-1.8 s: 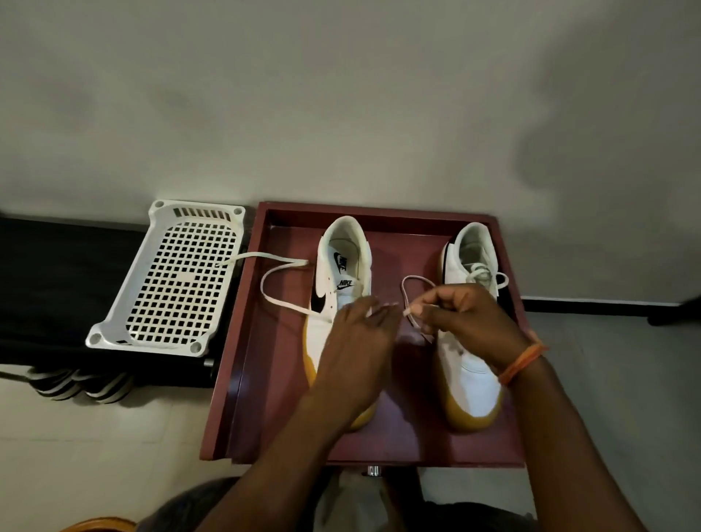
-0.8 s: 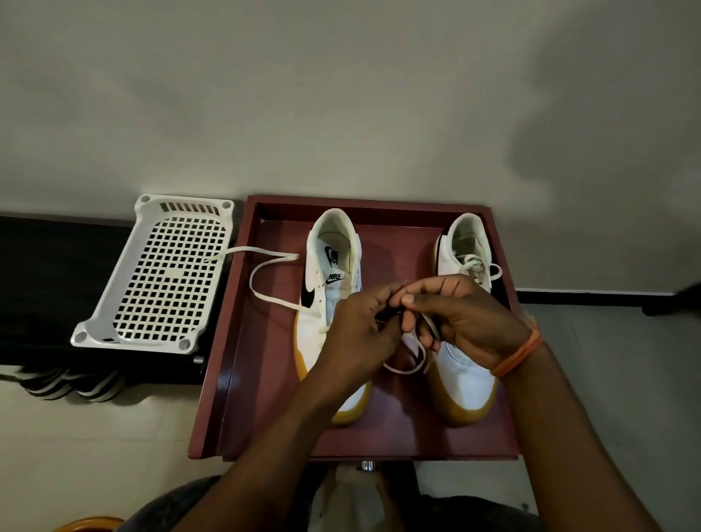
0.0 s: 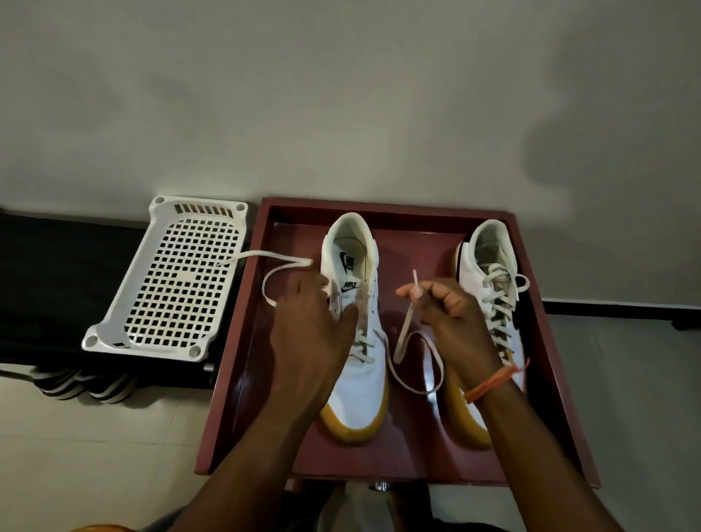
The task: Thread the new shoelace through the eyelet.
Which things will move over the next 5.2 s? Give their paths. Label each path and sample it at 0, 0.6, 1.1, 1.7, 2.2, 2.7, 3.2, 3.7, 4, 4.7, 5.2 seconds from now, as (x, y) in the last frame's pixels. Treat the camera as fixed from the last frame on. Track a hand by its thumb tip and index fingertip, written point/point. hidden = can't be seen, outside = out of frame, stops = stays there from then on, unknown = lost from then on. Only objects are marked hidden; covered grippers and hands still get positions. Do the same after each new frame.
white shoelace: (399, 349) (362, 324) (365, 331) (360, 337) (352, 321) (369, 332) stops
partly laced white sneaker: (354, 327) (365, 331) (371, 337) stops
left hand: (359, 302)/(334, 289) (361, 323)/(357, 321) (368, 323)/(357, 314) (357, 321)/(356, 316) (254, 256)/(266, 261) (367, 310)/(352, 322) (352, 301)/(334, 330) (306, 268)/(301, 295) (364, 306)/(353, 323) (371, 307)/(355, 322) (338, 296)/(325, 329)
right hand: (415, 288)/(401, 290) (374, 315)/(374, 318) (367, 315)/(366, 318) (361, 316)/(360, 321) (363, 318)/(364, 320) (410, 307)/(386, 276) (414, 310)/(382, 285) (411, 312)/(379, 286) (410, 308)/(379, 287) (407, 310)/(379, 288) (402, 313)/(383, 293)

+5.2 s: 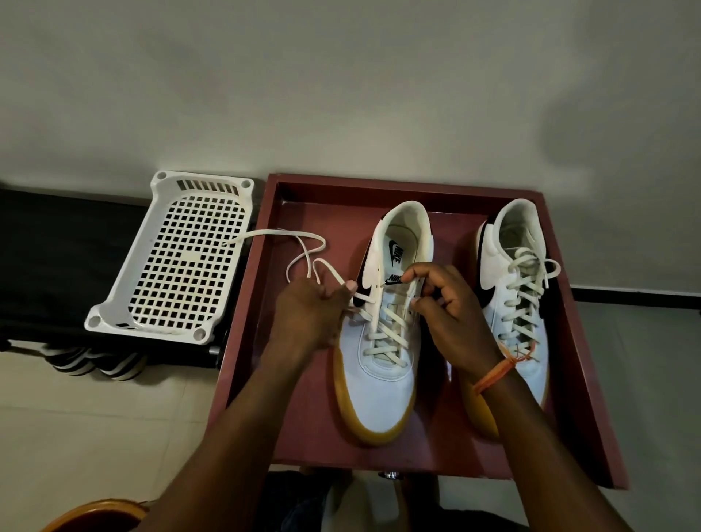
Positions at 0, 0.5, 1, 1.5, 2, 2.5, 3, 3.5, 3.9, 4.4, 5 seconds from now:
white shoelace: (378, 316) (384, 321) (368, 259) (385, 273) (393, 291) (398, 297) (385, 291) (391, 346) (390, 319) (392, 335) (396, 333)
left hand: (350, 279)/(336, 314) (391, 312)/(369, 312) (443, 296)/(437, 316) (290, 275)/(292, 281) (312, 288)/(302, 268) (438, 299)/(440, 288) (322, 309)/(318, 312) (411, 302)/(413, 290) (382, 287)/(388, 282) (402, 302)/(407, 300) (403, 306)/(408, 309)
right hand: (420, 299)/(399, 276) (416, 298)/(398, 272) (433, 248)/(401, 281) (548, 233)/(543, 242) (561, 236)/(554, 239) (479, 246)/(459, 257) (469, 262)/(450, 261) (398, 305)/(408, 301) (432, 284)/(428, 285) (424, 299)/(419, 304) (416, 311)/(420, 312)

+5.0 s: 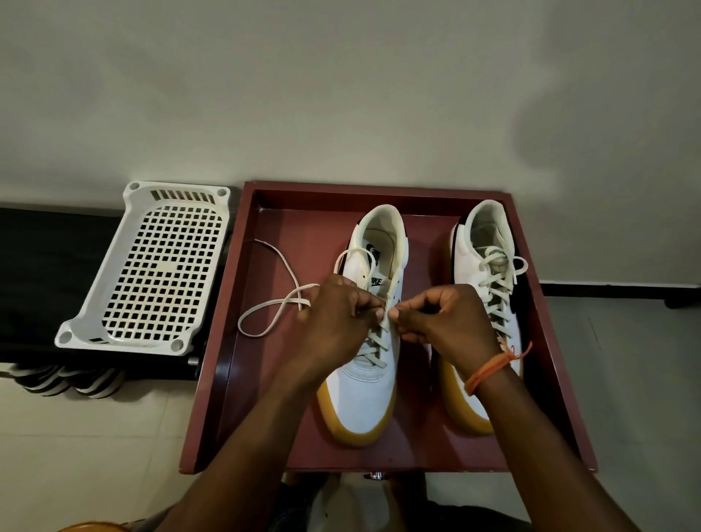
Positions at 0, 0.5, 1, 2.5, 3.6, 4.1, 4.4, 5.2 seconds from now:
white shoelace: (375, 335) (384, 320) (379, 328) (367, 315) (368, 318) (380, 277) (376, 297) (369, 302)
left hand: (380, 308)/(386, 310) (383, 305)/(383, 307) (385, 308)/(383, 308) (323, 290)/(366, 270) (356, 285)/(361, 281) (401, 315)/(414, 312) (298, 271)/(303, 273) (280, 288)/(294, 270)
right hand: (392, 312)/(396, 313) (541, 255)/(539, 259) (405, 307)/(419, 315) (400, 307)/(412, 312) (423, 287)/(426, 281) (425, 259)/(407, 278) (504, 236)/(502, 248) (513, 235)/(508, 260)

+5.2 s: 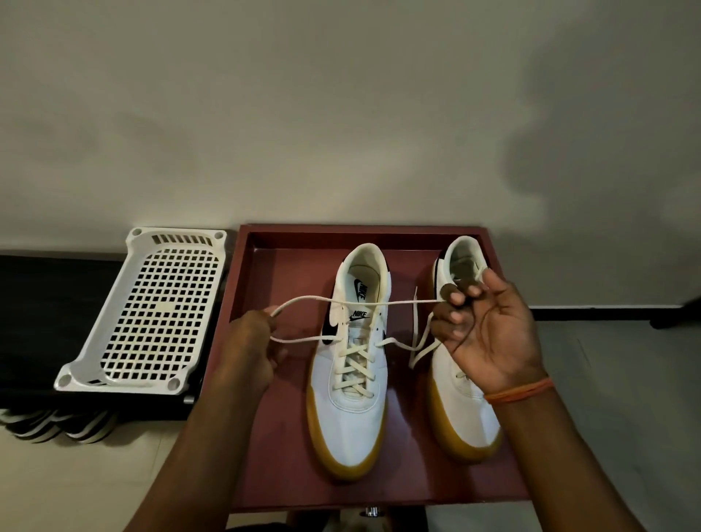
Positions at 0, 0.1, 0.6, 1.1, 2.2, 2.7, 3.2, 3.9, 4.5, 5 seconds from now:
white shoelace: (356, 335) (355, 336) (355, 360) (357, 350) (365, 355) (365, 351) (367, 350) (374, 335) (373, 333) (363, 340)
left hand: (273, 324)/(286, 307) (267, 322)/(276, 301) (379, 311)/(390, 306) (344, 293)/(352, 302) (348, 347)/(359, 339) (362, 322)/(368, 328) (359, 323)/(364, 320) (365, 326)/(362, 323) (366, 329)/(363, 323) (314, 317)/(347, 292)
right hand: (481, 270)/(477, 293) (451, 275)/(454, 302) (381, 324)/(387, 342) (402, 324)/(386, 313) (386, 336)/(378, 326) (382, 334)/(377, 323) (378, 332)/(375, 326) (496, 286)/(490, 285) (441, 292)/(440, 292) (387, 324)/(385, 330)

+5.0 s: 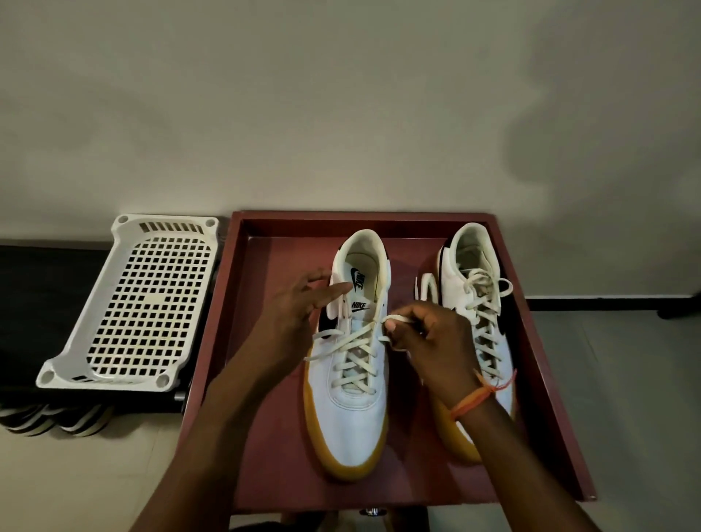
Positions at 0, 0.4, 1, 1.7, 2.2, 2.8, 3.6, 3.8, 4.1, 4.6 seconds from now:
white shoelace: (364, 335) (362, 335) (360, 333) (367, 332) (393, 342) (392, 338) (429, 350) (390, 346) (374, 344) (365, 352)
left hand: (311, 310)/(347, 284) (314, 311)/(352, 292) (317, 312)/(345, 299) (317, 318)/(346, 301) (379, 331)/(389, 324) (418, 422)/(423, 417) (414, 327)/(426, 339) (370, 284)/(383, 310) (367, 296)/(361, 276) (374, 316)/(379, 292)
right hand: (390, 318)/(387, 325) (388, 317)/(384, 323) (405, 301)/(405, 282) (428, 301)/(427, 306) (383, 365)/(383, 367) (510, 271)/(493, 266) (435, 293)/(418, 280) (418, 311)/(399, 303) (404, 329)/(390, 313) (385, 320)/(368, 309)

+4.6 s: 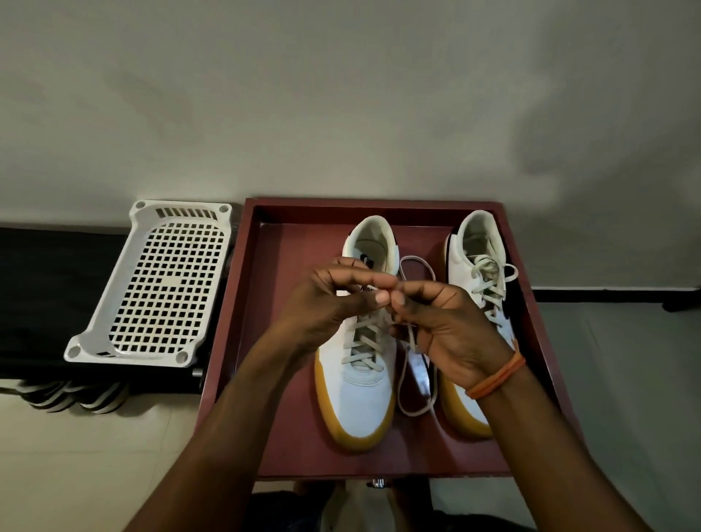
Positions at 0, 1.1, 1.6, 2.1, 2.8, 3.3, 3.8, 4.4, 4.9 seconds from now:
white shoelace: (375, 329) (358, 316) (357, 319) (359, 315) (364, 314) (366, 313) (362, 310) stops
left hand: (384, 295)/(389, 273) (340, 300)/(348, 292) (341, 300)/(347, 290) (325, 285)/(331, 286) (350, 283)/(343, 303) (359, 283)/(348, 311) (316, 275)/(320, 309) (318, 270)/(326, 286) (354, 286)/(347, 302)
right hand: (394, 299)/(378, 289) (366, 298)/(370, 303) (366, 301)/(367, 303) (361, 296)/(367, 298) (403, 284)/(381, 262) (407, 287)/(382, 266) stops

